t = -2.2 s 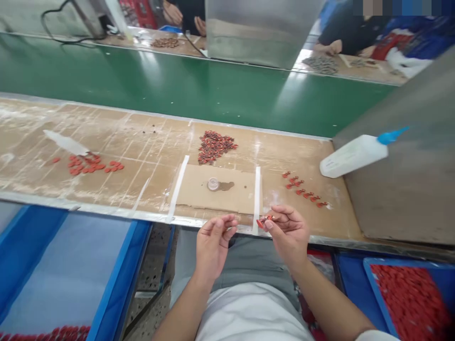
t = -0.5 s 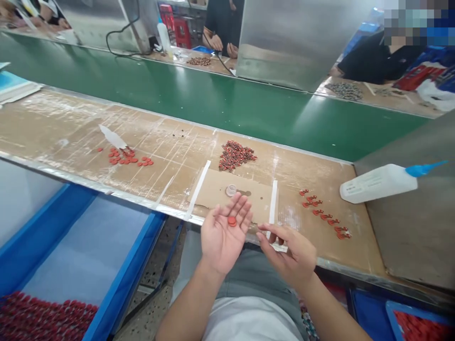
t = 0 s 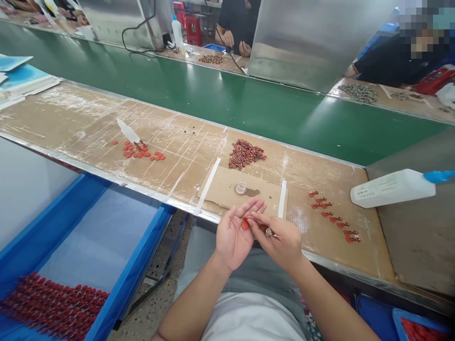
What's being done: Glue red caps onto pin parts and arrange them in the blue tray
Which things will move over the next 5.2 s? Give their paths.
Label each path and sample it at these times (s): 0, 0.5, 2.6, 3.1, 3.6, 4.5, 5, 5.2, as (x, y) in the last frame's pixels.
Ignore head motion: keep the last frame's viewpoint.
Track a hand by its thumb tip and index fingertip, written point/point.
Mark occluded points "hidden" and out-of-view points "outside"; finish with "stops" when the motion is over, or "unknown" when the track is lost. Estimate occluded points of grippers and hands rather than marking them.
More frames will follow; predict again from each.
round red cap: (245, 224) (262, 222) hidden hidden hidden (225, 212) (229, 210) (229, 210)
red and black pin part: hidden hidden hidden (261, 171) (260, 171) (249, 181) (245, 182) (245, 183)
left hand: (237, 204)/(255, 199) (260, 224)/(261, 215) unknown
right hand: (253, 226)/(251, 216) (267, 221)/(271, 216) (270, 170)/(267, 174) (262, 172)/(263, 171) (259, 173)/(257, 171) (252, 182)/(251, 178) (247, 183)/(244, 180) (247, 184)/(244, 181)

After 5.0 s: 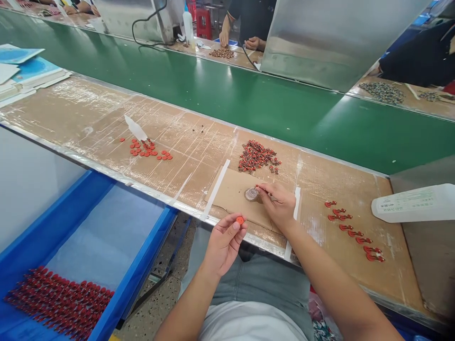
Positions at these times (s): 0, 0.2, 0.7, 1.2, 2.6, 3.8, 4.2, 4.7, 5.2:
round red cap: (240, 220) (240, 220) (238, 218) (250, 217) (256, 231) (267, 235) (269, 237) (273, 237) (273, 238)
red and black pin part: (257, 189) (257, 189) (257, 190) (269, 208) (266, 230) (280, 238) (282, 240) (286, 240) (287, 239)
left hand: (238, 224)/(238, 216) (238, 224)/(238, 216) (237, 222)/(237, 214) (247, 221)/(249, 213) (254, 230)/(255, 224) (265, 240)/(261, 235) (267, 244)/(266, 240) stops
right hand: (260, 191)/(256, 187) (259, 191)/(256, 188) (259, 190)/(258, 186) (270, 211)/(274, 202) (264, 235)/(269, 227) (271, 240)/(279, 236) (271, 239)/(282, 240) (275, 238)/(285, 236) (276, 240)/(284, 235)

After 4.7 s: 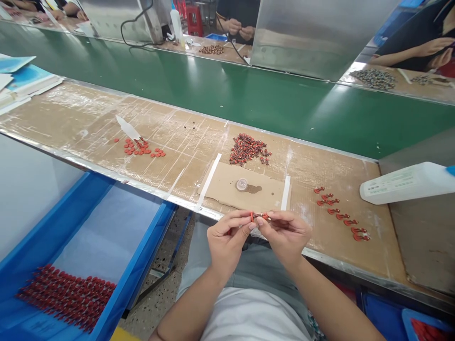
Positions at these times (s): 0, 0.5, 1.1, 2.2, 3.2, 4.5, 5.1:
round red cap: (252, 217) (253, 217) (259, 220) (329, 218) (326, 215) stops
red and black pin part: (262, 217) (263, 217) (268, 221) (336, 219) (331, 213) stops
round red cap: hidden hidden hidden hidden (255, 232) (252, 229) (232, 219)
left hand: (253, 226)/(251, 221) (254, 227)/(251, 221) (258, 231)/(259, 225) (235, 216)/(235, 213) (247, 212)/(271, 211) (251, 231)/(257, 224) (229, 221)/(230, 215)
right hand: (257, 220)/(266, 217) (258, 221)/(267, 217) (262, 222)/(269, 215) (331, 217)/(338, 212) (260, 242)/(260, 229) (256, 232)/(263, 227) (271, 170)/(273, 167)

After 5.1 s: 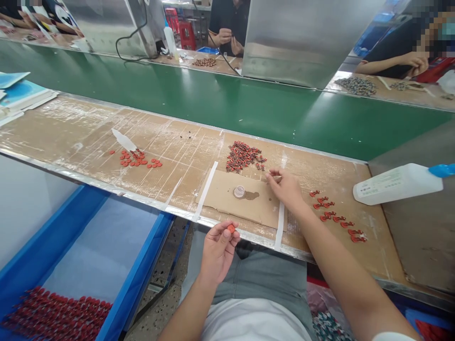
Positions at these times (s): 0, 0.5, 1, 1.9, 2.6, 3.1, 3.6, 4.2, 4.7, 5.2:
round red cap: (231, 228) (231, 229) (231, 228) (231, 227) (230, 226) (229, 224) (232, 222) (240, 226) stops
red and black pin part: (262, 168) (260, 166) (267, 177) (246, 185) (244, 186) (244, 185) (249, 204) (248, 224) stops
left hand: (229, 230)/(229, 224) (228, 232)/(229, 225) (231, 232)/(230, 223) (231, 231)/(230, 223) (229, 230)/(228, 222) (228, 229)/(227, 221) (229, 223)/(232, 217) (238, 229)/(239, 221) stops
right hand: (267, 176)/(269, 173) (265, 170)/(261, 168) (263, 178)/(265, 176) (245, 188)/(244, 184) (244, 189)/(241, 184) (245, 187)/(243, 182) (252, 210)/(254, 201) (250, 230)/(254, 221) (249, 232)/(252, 223) (248, 234)/(251, 225)

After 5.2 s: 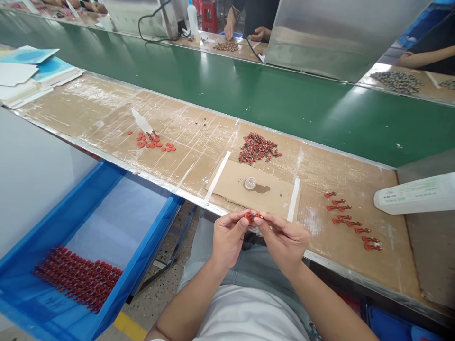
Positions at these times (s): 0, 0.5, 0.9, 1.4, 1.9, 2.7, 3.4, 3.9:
round red cap: (249, 217) (248, 218) (250, 220) (256, 226) (259, 224) stops
red and black pin part: (257, 216) (255, 218) (258, 221) (266, 227) (269, 225) stops
left hand: (248, 220)/(248, 214) (249, 222)/(247, 216) (251, 227)/(248, 216) (257, 232)/(255, 221) (260, 231)/(256, 221) (259, 232)/(262, 226) stops
right hand: (257, 224)/(262, 216) (256, 225)/(259, 216) (258, 227)/(260, 221) (261, 230)/(268, 226) (265, 231)/(274, 226) (265, 228)/(274, 222) (264, 225)/(272, 222) (269, 231)/(276, 227)

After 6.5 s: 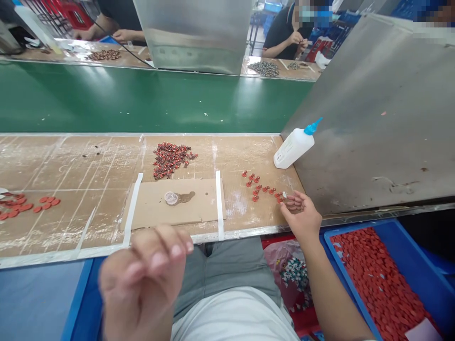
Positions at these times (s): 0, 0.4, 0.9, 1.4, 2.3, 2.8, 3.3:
bunch of red capped pins: (262, 188) (260, 186) (258, 184) (253, 181) (243, 173) (246, 174) (256, 165)
left hand: (143, 277)/(151, 274) (168, 269)/(171, 266) (173, 250)/(174, 253) (174, 250)/(177, 251) (172, 251)/(176, 249) (165, 250)/(161, 252) (147, 283)/(156, 280)
right hand: (283, 203)/(294, 191) (272, 196)/(277, 183) (246, 197)/(268, 172) (242, 186)/(253, 170) (237, 171)/(243, 174) (239, 172)/(244, 176) (247, 162)/(249, 169)

